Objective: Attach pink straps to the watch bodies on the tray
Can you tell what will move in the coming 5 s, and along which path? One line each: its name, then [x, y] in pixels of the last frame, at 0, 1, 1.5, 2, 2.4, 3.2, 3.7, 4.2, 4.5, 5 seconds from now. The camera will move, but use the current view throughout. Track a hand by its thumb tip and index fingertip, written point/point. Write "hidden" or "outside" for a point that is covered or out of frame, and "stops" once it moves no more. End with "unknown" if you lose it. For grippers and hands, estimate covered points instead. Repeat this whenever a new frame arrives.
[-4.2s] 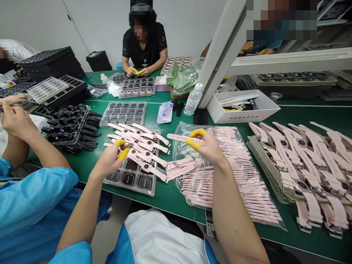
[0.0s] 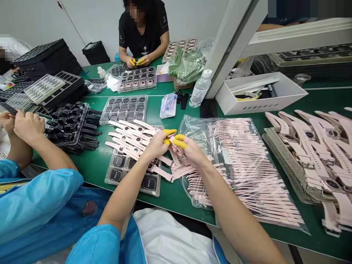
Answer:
square watch body: [169, 137] [173, 137] [170, 139] [173, 136] [168, 125] [132, 153] [128, 162] [132, 162] stops
pink watch strap: [175, 147] [178, 142] [176, 144] [179, 142] [179, 137] [153, 156] [151, 168] stops
pink watch strap: hidden hidden hidden hidden hidden hidden hidden [179, 165] [183, 162] [183, 151]
left hand: [169, 141]/[178, 132] [170, 139]/[179, 130] [171, 142]/[178, 136] [171, 139]/[179, 127] [160, 130]/[168, 116] [125, 154]/[130, 153] [121, 162]/[126, 162] [128, 158]/[126, 159] [115, 162]/[114, 161] [115, 160]/[113, 160]
right hand: [171, 139]/[174, 142] [176, 137]/[179, 140] [173, 138]/[179, 142] [177, 136]/[175, 138] [174, 140]/[174, 138] [164, 157]/[167, 161] [164, 155]/[168, 154] [176, 155]/[177, 149] [187, 161]/[187, 153] [189, 151]/[194, 146]

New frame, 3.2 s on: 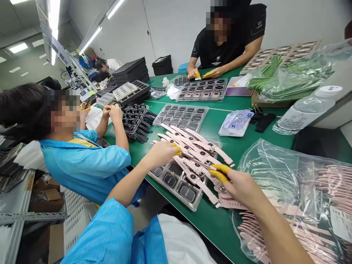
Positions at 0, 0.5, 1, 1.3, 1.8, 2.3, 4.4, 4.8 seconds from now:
square watch body: [180, 154] [174, 160] [176, 163] stops
pink watch strap: [202, 166] [198, 176] [195, 176] [195, 176] [195, 176] [195, 176] hidden hidden
square watch body: hidden hidden hidden [160, 158] [160, 155] [173, 141] [233, 149] [233, 155]
pink watch strap: hidden hidden [235, 192] [241, 191] [248, 177] [273, 165] [247, 165] [247, 169]
left hand: [173, 152]/[177, 154] [168, 157]/[171, 159] [173, 158]/[171, 158] [160, 156]/[159, 156] [161, 155]/[157, 154] [184, 146]/[178, 140] [175, 137]/[175, 135] [230, 158]/[249, 155]
right hand: [215, 173]/[218, 179] [218, 170]/[222, 172] [233, 178]/[238, 173] [249, 193]/[252, 184] [258, 181]/[270, 178] [268, 151]/[263, 155] [248, 152]/[246, 159] [244, 155]/[240, 164]

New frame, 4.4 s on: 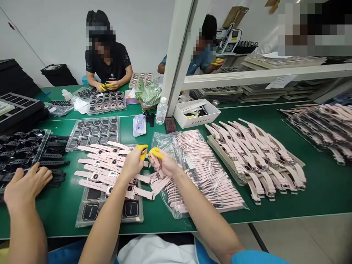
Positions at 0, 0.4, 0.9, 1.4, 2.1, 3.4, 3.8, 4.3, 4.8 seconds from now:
square watch body: [145, 152] [146, 156] [148, 156] [149, 156] [151, 154] [146, 151] [150, 155] [151, 157] [153, 158]
left hand: [97, 166]/[97, 162] [146, 159]/[153, 151] [143, 160]/[151, 151] [144, 160]/[153, 152] [150, 157]/[154, 151] [146, 153]/[148, 147] [147, 158]/[156, 151] [152, 161]/[156, 154] [152, 162]/[156, 155]
right hand: [151, 151]/[153, 155] [150, 155]/[152, 161] [151, 155]/[153, 161] [151, 155]/[152, 161] [153, 151]/[156, 153] [153, 154]/[155, 158] [151, 157]/[154, 161] [151, 157]/[157, 163] [153, 159]/[161, 166]

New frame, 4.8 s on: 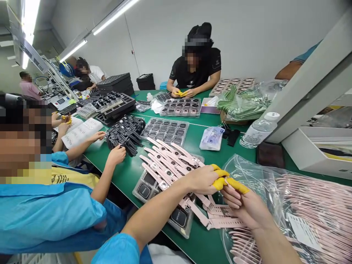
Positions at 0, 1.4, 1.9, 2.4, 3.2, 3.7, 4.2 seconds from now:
square watch body: [223, 178] [173, 166] [150, 175] stops
pink watch strap: [231, 191] [198, 186] [162, 186] stops
square watch body: hidden [179, 216] [179, 216] [179, 216] [185, 214] [182, 206] [235, 171]
pink watch strap: hidden hidden [223, 211] [228, 208] [244, 187] [256, 185] [242, 187]
left hand: [222, 182]/[230, 178] [171, 166]/[173, 170] [146, 177]/[145, 177] [148, 167]/[145, 168] [183, 220]/[177, 218] [177, 207]/[173, 208] [229, 174]/[243, 169]
right hand: [226, 180]/[235, 194] [211, 196]/[208, 190] [232, 216]/[233, 208] [232, 211]/[244, 213] [235, 191]/[243, 182] [254, 179]/[253, 167] [241, 178]/[231, 178]

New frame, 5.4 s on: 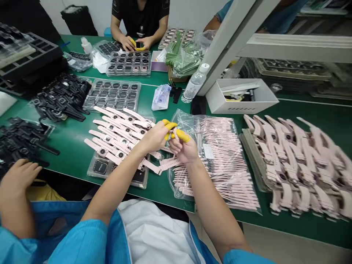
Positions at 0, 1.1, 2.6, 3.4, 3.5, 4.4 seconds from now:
square watch body: [171, 130] [167, 134] [168, 130] [167, 133] [167, 133] [135, 130]
pink watch strap: [175, 137] [170, 143] [176, 140] [176, 141] [176, 141] [158, 138]
left hand: [167, 134]/[178, 126] [165, 139]/[166, 138] [165, 133]/[176, 128] [166, 137]/[171, 132] [166, 136]/[172, 132] [131, 132]/[135, 134]
right hand: [177, 130]/[177, 138] [168, 132]/[172, 145] [171, 132]/[170, 137] [170, 133]/[174, 139] [170, 132]/[174, 139] [170, 136]/[166, 138]

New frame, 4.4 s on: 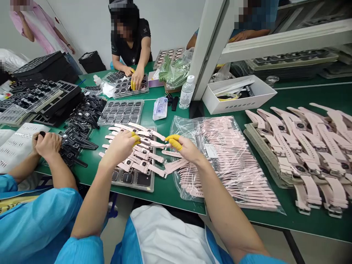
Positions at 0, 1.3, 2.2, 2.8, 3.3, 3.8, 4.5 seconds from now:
square watch body: [137, 139] [142, 178] stops
pink watch strap: [156, 144] [156, 187] stops
square watch body: [128, 177] [124, 179] [150, 135] [164, 136] [164, 138] [163, 136] [127, 123]
pink watch strap: [172, 154] [177, 144] [174, 146] [170, 143] [170, 144] [169, 142] [143, 131]
left hand: [135, 141]/[139, 143] [126, 180]/[125, 180] [151, 138]/[152, 133] [160, 139]/[171, 132] [164, 141]/[170, 136] [161, 138]/[167, 133] [132, 117]/[127, 122]
right hand: [167, 141]/[166, 143] [179, 143]/[182, 143] [174, 133]/[169, 141] [166, 138]/[167, 143] [166, 136]/[169, 143] [166, 135]/[166, 141] [159, 142]/[162, 149]

